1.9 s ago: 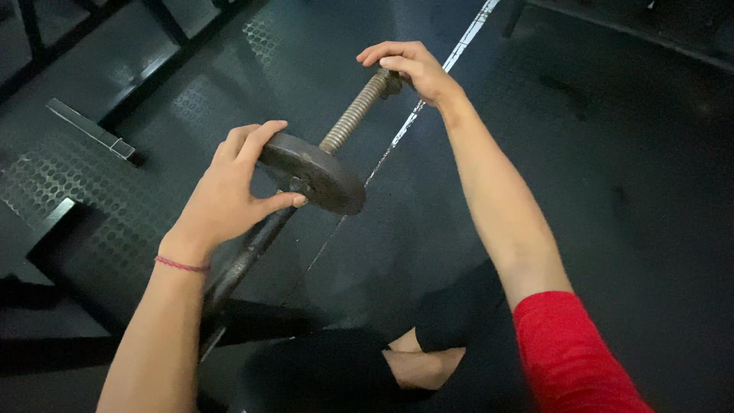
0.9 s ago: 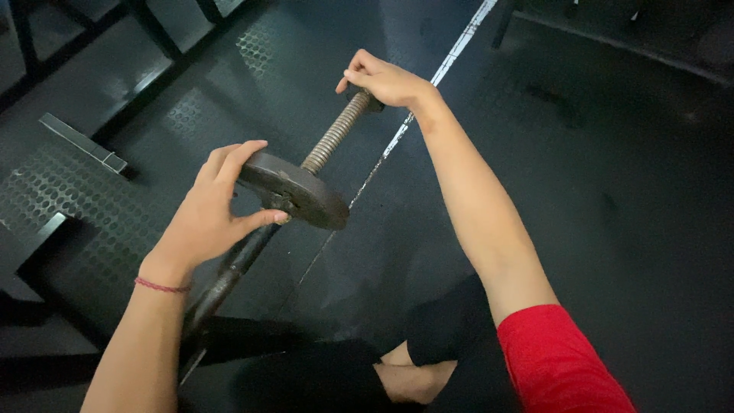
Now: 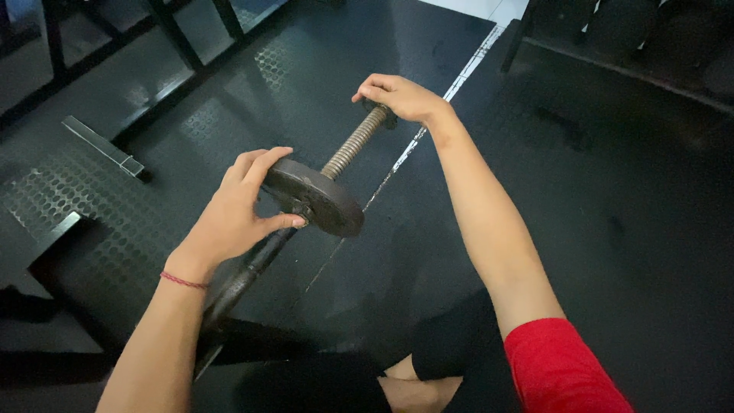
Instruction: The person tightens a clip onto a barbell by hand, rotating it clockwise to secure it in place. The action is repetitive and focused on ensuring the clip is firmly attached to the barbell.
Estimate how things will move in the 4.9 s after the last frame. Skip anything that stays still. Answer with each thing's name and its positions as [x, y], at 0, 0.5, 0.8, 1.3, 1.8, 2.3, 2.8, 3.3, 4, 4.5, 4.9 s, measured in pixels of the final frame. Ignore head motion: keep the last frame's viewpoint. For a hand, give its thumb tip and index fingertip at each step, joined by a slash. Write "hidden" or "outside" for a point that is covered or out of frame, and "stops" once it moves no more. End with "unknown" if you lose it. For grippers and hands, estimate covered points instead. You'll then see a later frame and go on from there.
right hand: [361, 90]/[355, 103] [377, 92]/[364, 88] [369, 91]/[356, 94] [378, 92]/[373, 90] [374, 89]/[374, 97] [378, 92]/[366, 95] [371, 94]/[367, 98] [385, 103]/[366, 86] [381, 105]/[365, 91] [361, 94]/[358, 98] [381, 102]/[365, 89]

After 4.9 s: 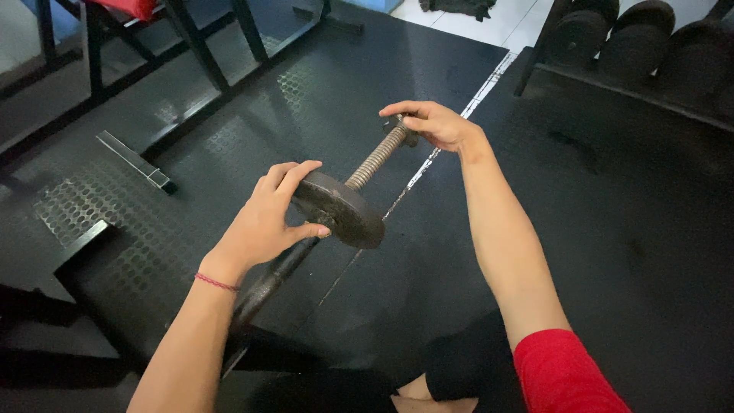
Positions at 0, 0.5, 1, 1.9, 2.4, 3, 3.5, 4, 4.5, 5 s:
right hand: [399, 124]/[385, 111] [390, 116]/[378, 124] [387, 114]/[376, 124] [391, 116]/[383, 105] [388, 123]/[382, 123] [396, 132]/[385, 114] [381, 119]/[382, 120] [393, 124]/[385, 119] [398, 129]/[385, 120] [392, 117]/[385, 118]

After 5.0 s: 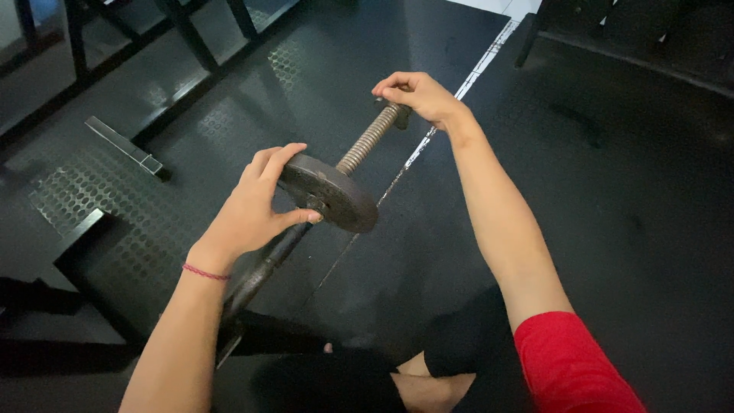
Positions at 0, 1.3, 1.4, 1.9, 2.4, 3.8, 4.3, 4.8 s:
left hand: [319, 217]/[306, 148] [315, 215]/[304, 144] [316, 216]/[305, 145] [327, 213]/[323, 147] [323, 219]/[324, 156] [361, 220]/[344, 168] [358, 222]/[346, 172] [353, 219]/[346, 169]
right hand: [382, 94]/[375, 95] [390, 98]/[383, 92] [394, 106]/[385, 92] [390, 91]/[385, 83] [400, 97]/[397, 91] [393, 100]/[401, 97] [396, 106]/[383, 99] [390, 89]/[376, 98]

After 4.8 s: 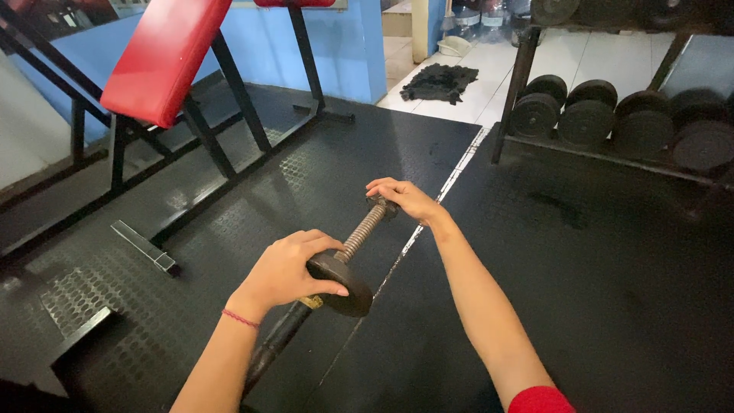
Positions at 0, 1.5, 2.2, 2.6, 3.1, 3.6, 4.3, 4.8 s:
right hand: [379, 188]/[368, 196] [372, 190]/[374, 194] [376, 195]/[371, 199] [382, 201]/[373, 196] [377, 193]/[373, 194] [385, 204]/[378, 195] [386, 203]/[369, 192] [378, 202]/[366, 199]

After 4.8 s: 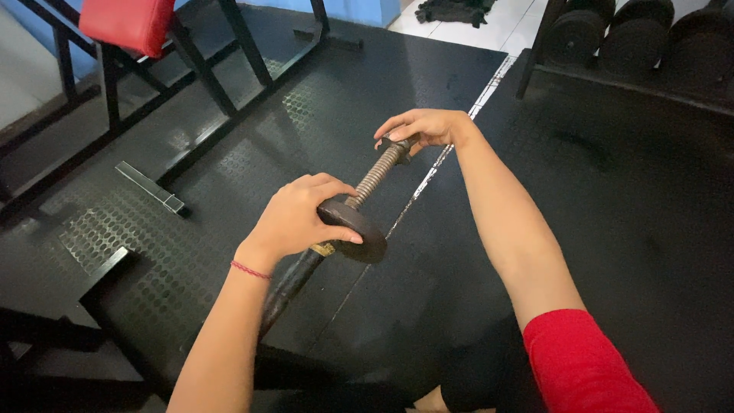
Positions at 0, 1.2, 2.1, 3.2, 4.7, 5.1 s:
right hand: [389, 139]/[375, 136] [384, 126]/[368, 140] [394, 142]/[368, 129] [387, 137]/[373, 129] [377, 138]/[373, 126] [373, 138]/[373, 132]

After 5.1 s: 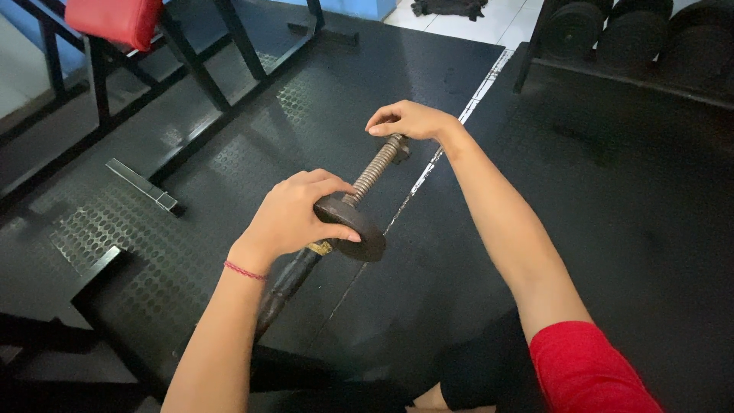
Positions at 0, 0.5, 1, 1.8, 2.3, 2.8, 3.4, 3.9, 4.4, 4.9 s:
right hand: [367, 135]/[367, 128] [369, 134]/[369, 131] [372, 134]/[375, 135] [385, 145]/[374, 137] [377, 137]/[370, 139] [367, 129]/[367, 143] [366, 135]/[363, 130] [363, 132]/[362, 128] [380, 148]/[361, 125] [376, 140]/[365, 126]

